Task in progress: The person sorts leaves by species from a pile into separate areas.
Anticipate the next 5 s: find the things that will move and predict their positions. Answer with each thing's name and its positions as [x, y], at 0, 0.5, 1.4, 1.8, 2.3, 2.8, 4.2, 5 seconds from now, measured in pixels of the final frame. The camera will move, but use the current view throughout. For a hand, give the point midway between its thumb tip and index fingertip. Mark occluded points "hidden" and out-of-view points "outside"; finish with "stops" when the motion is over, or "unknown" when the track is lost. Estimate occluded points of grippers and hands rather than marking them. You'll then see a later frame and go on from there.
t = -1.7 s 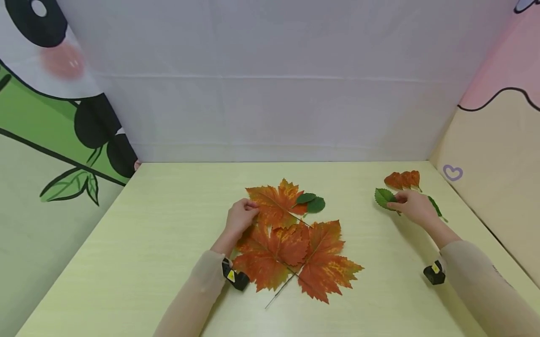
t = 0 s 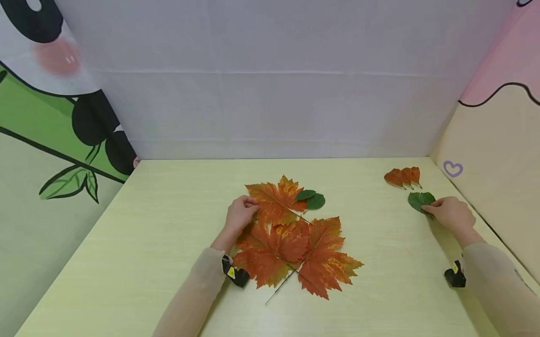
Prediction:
small green leaf: [305, 195] [305, 195] [305, 195] [305, 195] [304, 195] [306, 195] [317, 191] [364, 192]
right hand: [417, 208] [412, 205] [338, 200] [320, 202] [307, 199] [306, 199] [310, 194] [361, 194]

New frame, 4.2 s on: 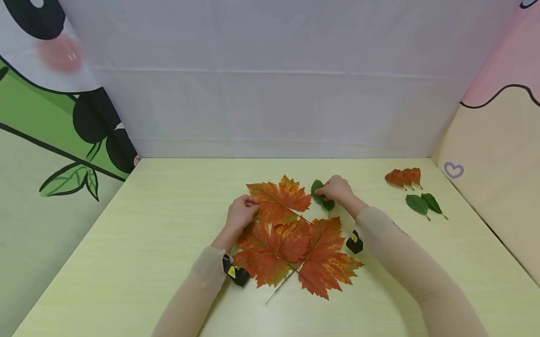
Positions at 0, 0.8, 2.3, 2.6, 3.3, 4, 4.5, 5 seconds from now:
small green leaf: [318, 191] [365, 193] [406, 205] stops
right hand: [310, 194] [362, 195] [400, 209] [401, 208] [374, 198] [334, 197] [324, 205] [328, 203]

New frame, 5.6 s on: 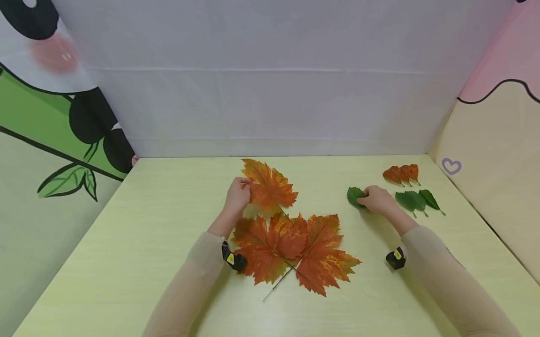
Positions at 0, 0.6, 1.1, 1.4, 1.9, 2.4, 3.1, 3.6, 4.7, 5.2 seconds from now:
small rounded green leaf: [356, 197] [383, 202] [389, 201] stops
large orange maple leaf: [269, 187] [264, 183] [259, 164] [251, 153] [215, 157] [191, 173] [172, 185] [169, 186] [169, 189] [172, 191]
left hand: [243, 183] [244, 181] [246, 162] [229, 154] [190, 155] [169, 168] [151, 176] [147, 178] [144, 181] unknown
right hand: [355, 200] [380, 204] [386, 205] [387, 206] [387, 205] [380, 207] [346, 223] [332, 233] [326, 234] [323, 235]

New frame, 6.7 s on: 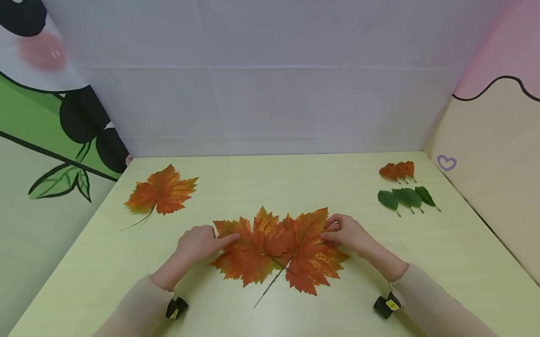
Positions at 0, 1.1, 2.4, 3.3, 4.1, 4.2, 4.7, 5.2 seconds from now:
large orange maple leaf: [252, 246] [243, 238] [231, 212] [217, 188] [221, 189] stops
large orange maple leaf: [308, 250] [306, 251] [302, 246] [301, 245] [300, 235] [300, 227] [291, 205] [287, 192]
left hand: [218, 242] [221, 229] [217, 196] [199, 173] [201, 178] stops
right hand: [314, 231] [314, 233] [312, 227] [310, 226] [304, 211] [302, 205] [290, 183] [286, 171]

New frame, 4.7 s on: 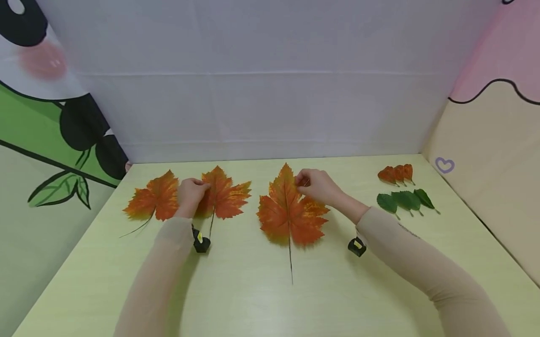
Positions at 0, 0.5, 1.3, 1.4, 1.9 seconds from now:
large orange maple leaf: [290, 210] [286, 196] [281, 192] stops
right hand: [289, 187] [284, 176] [280, 172] [281, 172] [291, 168]

